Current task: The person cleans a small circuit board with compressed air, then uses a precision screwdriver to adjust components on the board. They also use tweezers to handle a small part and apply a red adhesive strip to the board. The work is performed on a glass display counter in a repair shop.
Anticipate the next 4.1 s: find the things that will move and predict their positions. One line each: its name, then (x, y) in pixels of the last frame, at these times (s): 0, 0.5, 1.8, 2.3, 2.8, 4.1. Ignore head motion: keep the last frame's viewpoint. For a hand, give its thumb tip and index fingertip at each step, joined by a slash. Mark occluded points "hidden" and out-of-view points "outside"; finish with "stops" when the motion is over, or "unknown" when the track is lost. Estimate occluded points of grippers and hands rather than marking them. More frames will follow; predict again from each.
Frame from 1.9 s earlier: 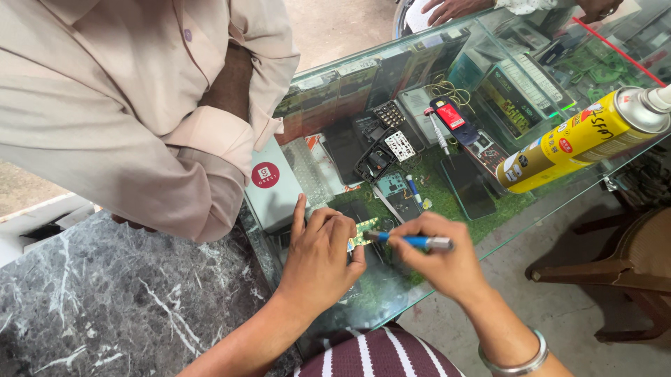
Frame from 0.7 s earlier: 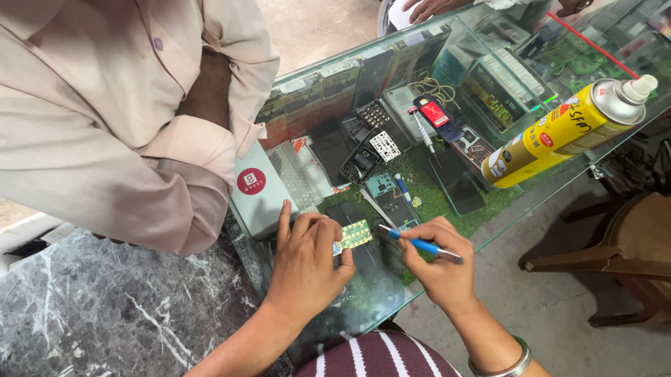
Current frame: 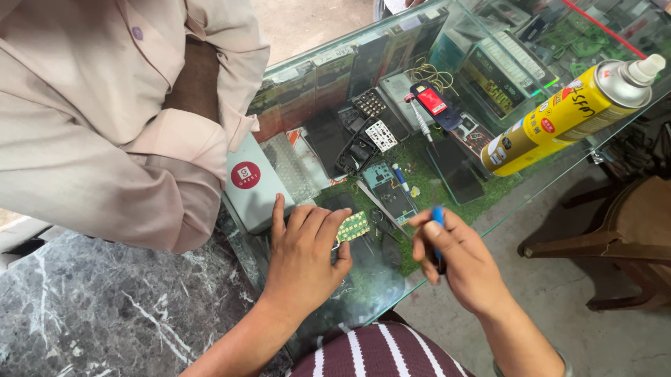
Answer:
blue-handled scraper tool: (438, 236) (419, 245) (401, 262) (405, 258) (404, 257) (408, 242)
right hand: (427, 228)/(414, 218) (423, 264)/(417, 228) (394, 257)/(395, 246) (395, 256)/(396, 245) (394, 255)/(394, 245) (391, 244)/(394, 234)

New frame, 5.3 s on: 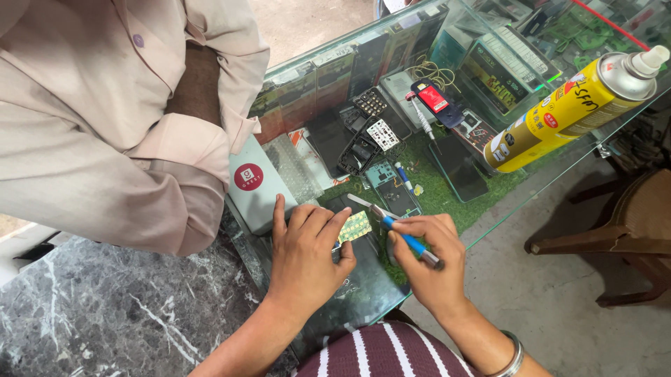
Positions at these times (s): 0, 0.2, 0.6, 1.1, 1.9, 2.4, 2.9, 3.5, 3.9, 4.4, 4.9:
blue-handled scraper tool: (407, 238) (397, 246) (406, 238) (400, 243) (412, 244) (410, 250) (407, 249) (410, 245) (406, 247) (410, 247) (411, 251)
left hand: (345, 245)/(345, 210) (344, 245)/(344, 197) (345, 245)/(344, 199) (346, 245)/(345, 203) (345, 245)/(343, 205) stops
right hand: (392, 241)/(394, 230) (382, 249)/(384, 237) (394, 235)/(399, 224) (388, 243)/(391, 232) (394, 243)/(400, 237) (394, 245)/(399, 238) (395, 246)/(399, 240) stops

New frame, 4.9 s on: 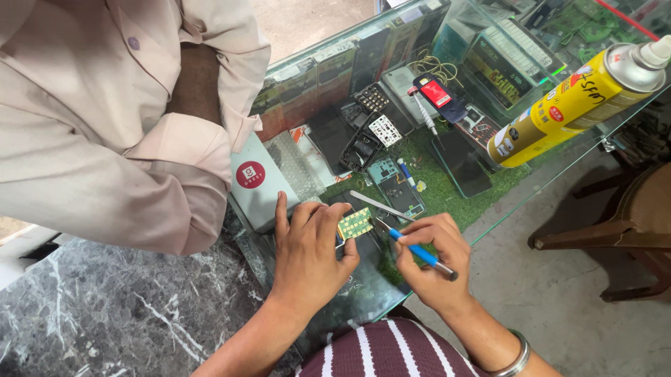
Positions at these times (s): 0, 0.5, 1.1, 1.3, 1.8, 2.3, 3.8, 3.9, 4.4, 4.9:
blue-handled scraper tool: (415, 248) (400, 248) (397, 253) (395, 254) (394, 253) (395, 251) (395, 246) (387, 254) (394, 246) (389, 254)
right hand: (399, 246)/(406, 241) (384, 255)/(387, 246) (383, 257)/(386, 248) (385, 262)/(385, 251) (381, 257)/(385, 246) stops

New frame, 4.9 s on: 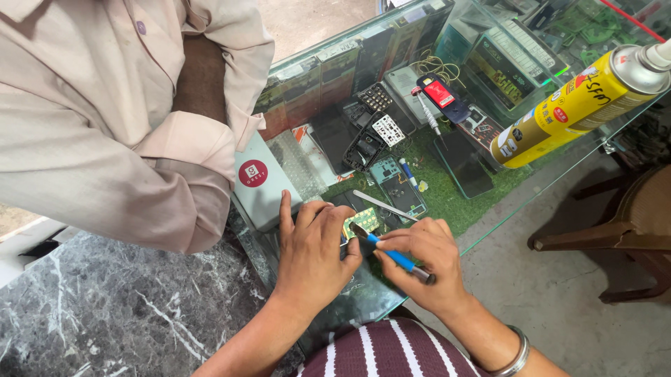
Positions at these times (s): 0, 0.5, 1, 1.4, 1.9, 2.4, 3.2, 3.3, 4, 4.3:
blue-handled scraper tool: (393, 253) (393, 256) (404, 255) (409, 259) (390, 253) (393, 245) (389, 245) (385, 254) (384, 253) (392, 257)
right hand: (383, 254)/(386, 241) (382, 256)/(384, 244) (391, 250)/(396, 242) (398, 251)/(403, 245) (379, 253)/(385, 240) (377, 249)/(384, 237) (377, 250)/(383, 241) (374, 254)/(381, 245) (374, 251)/(384, 243) (376, 255)/(387, 247)

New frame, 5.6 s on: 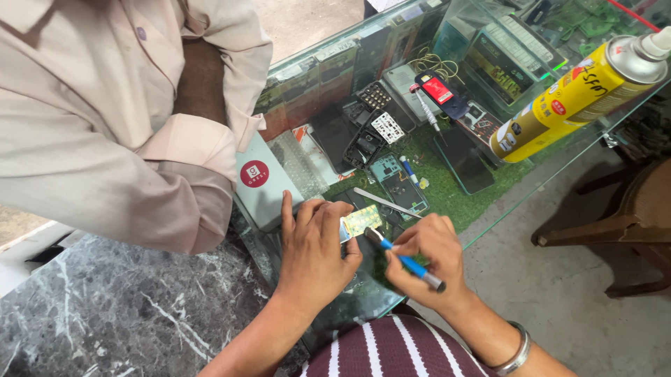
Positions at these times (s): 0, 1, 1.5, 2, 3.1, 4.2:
blue-handled scraper tool: (406, 261) (414, 250) (423, 249) (422, 246) (415, 246) (415, 241)
right hand: (391, 257)/(404, 254) (398, 246)/(409, 243) (401, 244)/(413, 243) (401, 241)/(412, 238) (394, 240)/(408, 237) (395, 235)/(407, 232)

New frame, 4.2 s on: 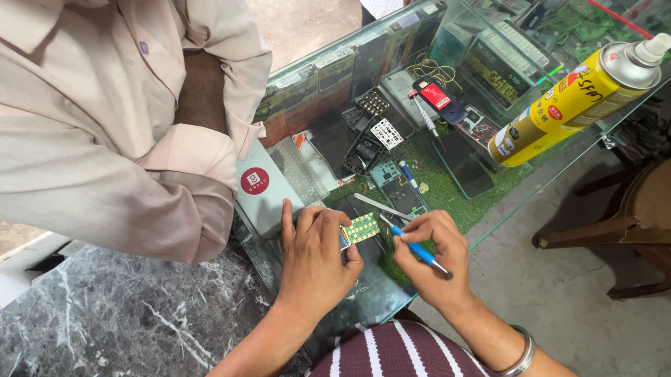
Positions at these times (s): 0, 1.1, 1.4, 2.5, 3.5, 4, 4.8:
small green phone circuit board: (358, 229) (357, 231) (362, 230) (372, 221) (380, 207) (365, 227) (352, 232)
blue-handled scraper tool: (416, 247) (400, 249) (457, 217) (494, 189) (468, 197) stops
left hand: (349, 248)/(341, 221) (351, 248)/(344, 226) (352, 248)/(346, 226) (369, 233)/(366, 225) (376, 254)/(367, 233) (353, 241)/(359, 231) (336, 232)/(347, 222)
right hand: (396, 241)/(408, 238) (392, 251)/(394, 242) (440, 219)/(448, 211) (447, 204)/(432, 172) (402, 227)/(412, 201) (394, 270)/(400, 263) (439, 95)/(443, 75)

